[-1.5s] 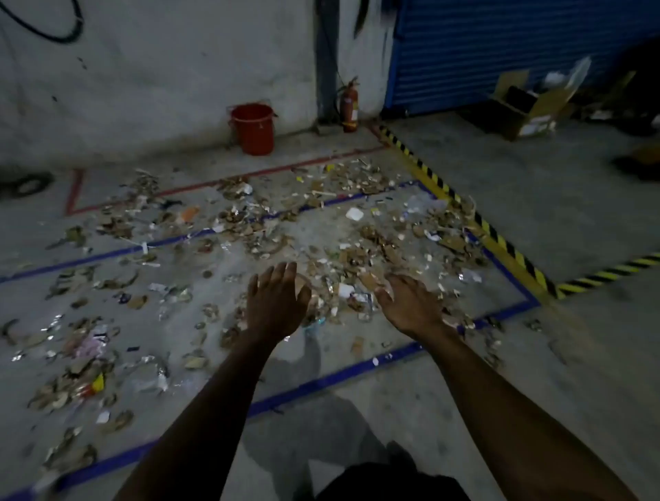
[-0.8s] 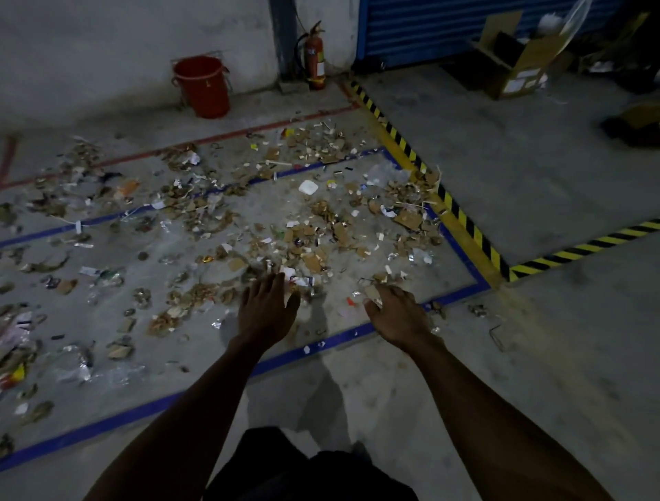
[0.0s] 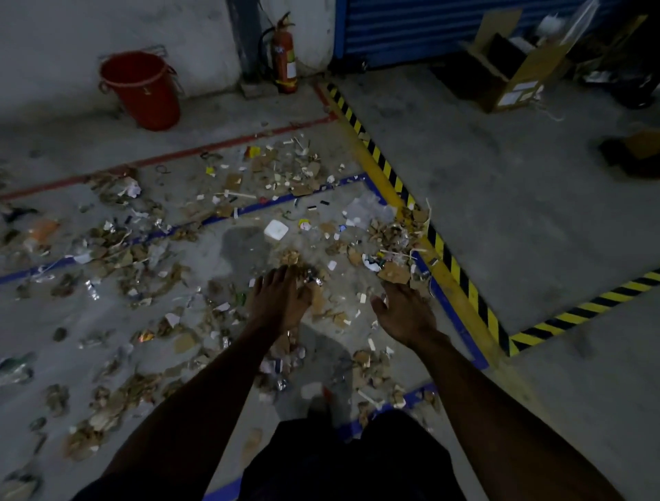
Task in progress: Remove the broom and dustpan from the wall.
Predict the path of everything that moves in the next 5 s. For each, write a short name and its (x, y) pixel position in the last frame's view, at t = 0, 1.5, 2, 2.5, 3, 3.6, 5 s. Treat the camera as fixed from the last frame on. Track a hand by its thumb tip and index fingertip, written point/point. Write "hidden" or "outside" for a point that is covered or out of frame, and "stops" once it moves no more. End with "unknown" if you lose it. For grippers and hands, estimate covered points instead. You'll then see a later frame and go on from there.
left hand: (306, 287)/(293, 269) outside outside outside outside outside outside
right hand: (372, 296)/(383, 282) outside outside outside outside outside outside

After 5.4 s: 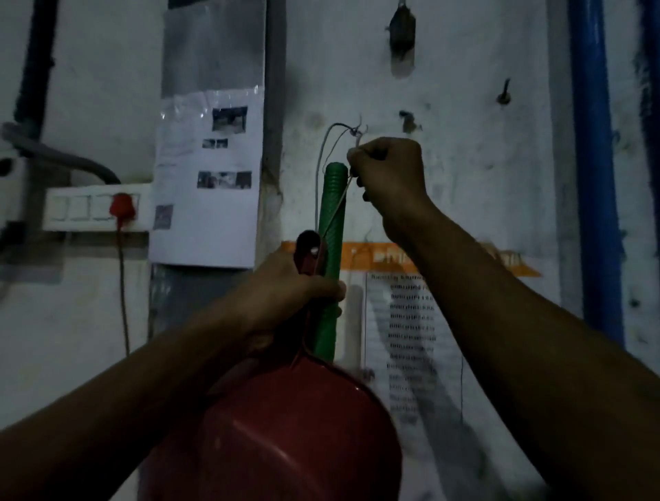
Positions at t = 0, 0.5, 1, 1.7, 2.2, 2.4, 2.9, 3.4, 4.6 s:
green-handled grass broom: (329, 320) outside outside hidden hidden hidden hidden hidden hidden
red plastic dustpan: (289, 429) outside hidden hidden hidden hidden hidden hidden hidden
left hand: (343, 296)/(333, 281) outside unknown
right hand: (354, 155)/(353, 175) (223, 420)/(207, 453) outside unknown

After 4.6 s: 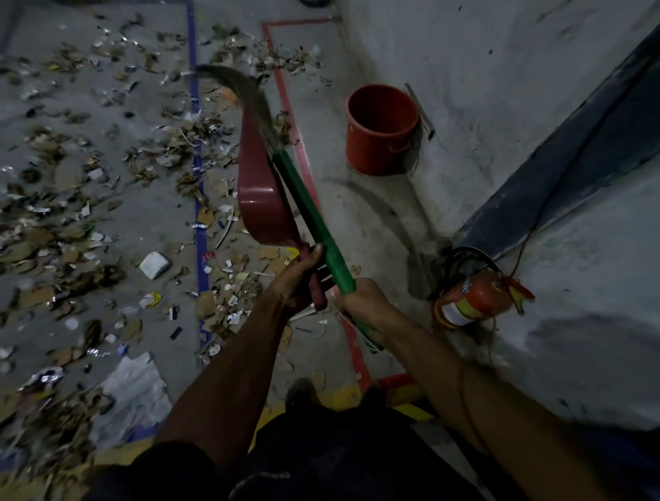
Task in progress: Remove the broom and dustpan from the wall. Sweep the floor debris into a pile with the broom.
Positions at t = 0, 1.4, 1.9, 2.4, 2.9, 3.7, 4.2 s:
green-handled grass broom: (291, 178) (352, 292) (346, 205) (308, 208) (276, 198) (251, 214) (235, 227)
red plastic dustpan: (262, 196) (273, 217) (280, 228) (226, 235) (203, 249) (210, 261) (251, 230)
left hand: (323, 248)/(334, 248) (310, 294)/(294, 295) (290, 299)/(284, 306) (251, 288)/(246, 298) (234, 280)/(234, 283) (233, 259)/(247, 278) (283, 230)/(285, 251)
right hand: (334, 299)/(337, 296) (316, 250)/(323, 265) (319, 273)/(319, 269) (314, 291)/(322, 294) (310, 312)/(312, 311) (319, 316)/(322, 315) (365, 291)/(368, 288)

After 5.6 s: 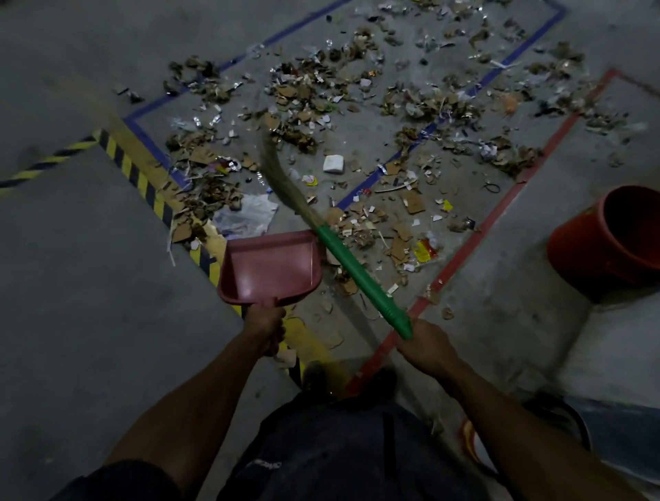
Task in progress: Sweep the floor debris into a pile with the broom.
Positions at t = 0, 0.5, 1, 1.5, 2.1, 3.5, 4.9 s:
green-handled grass broom: (329, 238) (306, 283) (324, 384) (356, 284) (370, 288) (413, 412) (337, 370)
red plastic dustpan: (270, 269) (237, 321) (245, 377) (257, 381) (273, 345) (317, 322) (276, 312)
cardboard and paper debris: (382, 236) (382, 236) (382, 236) (378, 245) (379, 237) (372, 253) (362, 262)
left hand: (279, 319)/(277, 313) (247, 376)/(244, 376) (263, 426)/(265, 427) (274, 429)/(275, 430) (285, 388)/(285, 390) (291, 346)/(288, 348) (261, 333)/(251, 339)
right hand: (400, 342)/(408, 337) (383, 361)/(386, 353) (391, 402)/(388, 392) (396, 337)/(402, 337) (403, 333)/(408, 329) (339, 474)/(343, 477) (285, 402)/(290, 406)

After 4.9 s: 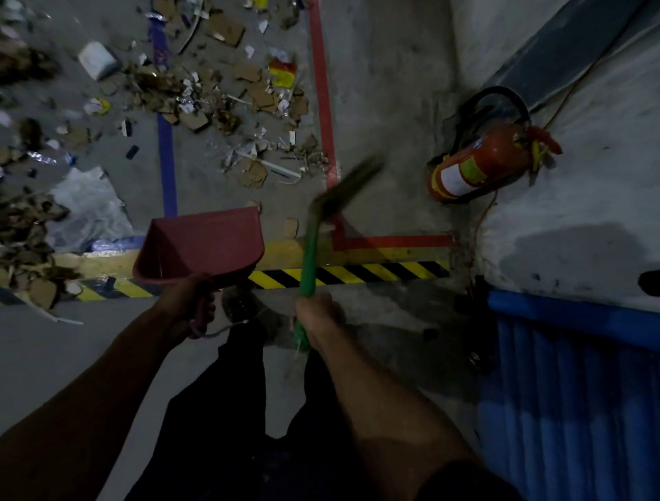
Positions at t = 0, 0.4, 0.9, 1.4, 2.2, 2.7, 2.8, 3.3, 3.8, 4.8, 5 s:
green-handled grass broom: (312, 236) (313, 190) (209, 213) (239, 230) (179, 190) (112, 119) (121, 101) (234, 51) outside outside outside
red plastic dustpan: (202, 247) (146, 236) (76, 235) (51, 238) (20, 252) (21, 247) (21, 240) (37, 131) (59, 25) (65, 23) (58, 42)
cardboard and paper debris: (227, 108) (173, 85) (140, 83) (82, 57) (44, 52) (62, 46) (51, 39) outside outside outside outside
left hand: (212, 279)/(208, 293) (163, 267)/(156, 280) (112, 273)/(99, 279) (92, 276)/(81, 285) (61, 290)/(48, 296) (67, 279)/(55, 289) (69, 271)/(56, 281) (83, 162)/(75, 173) (98, 58)/(95, 58) (105, 51)/(107, 54) (101, 71)/(102, 73)
right hand: (298, 303)/(305, 301) (285, 266)/(284, 271) (201, 273)/(207, 275) (224, 301)/(220, 307) (173, 271)/(171, 279) (137, 185)/(150, 190) (149, 176)/(161, 183) (238, 108)/(242, 109) outside outside (204, 1)/outside

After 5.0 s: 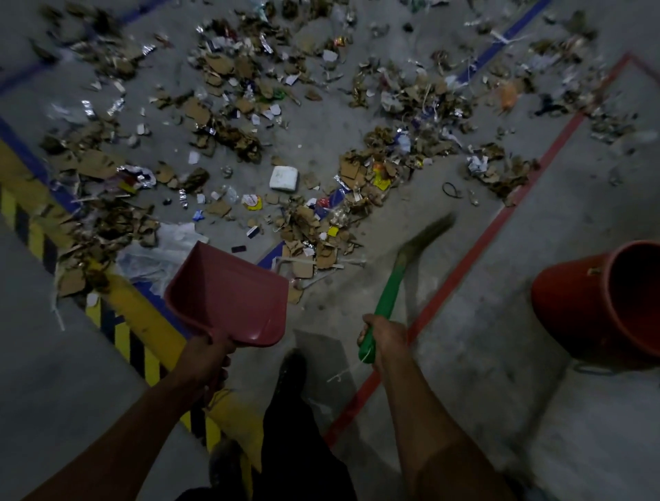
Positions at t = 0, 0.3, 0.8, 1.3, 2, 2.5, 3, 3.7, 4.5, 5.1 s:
green-handled grass broom: (397, 276) (370, 261) (257, 427) outside (282, 443) (392, 254) (378, 272) (386, 279) (452, 209) (512, 124)
red plastic dustpan: (228, 296) (184, 343) outside outside (133, 480) (262, 349) (304, 303) (300, 279) (366, 215) (443, 150)
cardboard and paper debris: (345, 196) (321, 227) (268, 340) (257, 348) (305, 286) (392, 193) (437, 145) (427, 140) (450, 106) (488, 68)
left hand: (232, 341)/(228, 350) (203, 383)/(189, 399) outside outside outside (286, 387)/(281, 391) (326, 341)/(325, 346) (316, 319)/(314, 324) (385, 249)/(384, 253) (455, 181)/(460, 183)
right hand: (362, 320)/(366, 323) (355, 317)/(355, 322) outside outside outside (410, 304)/(413, 306) (409, 350)/(410, 346) (423, 356)/(425, 356) (473, 264)/(476, 264) (517, 160)/(518, 161)

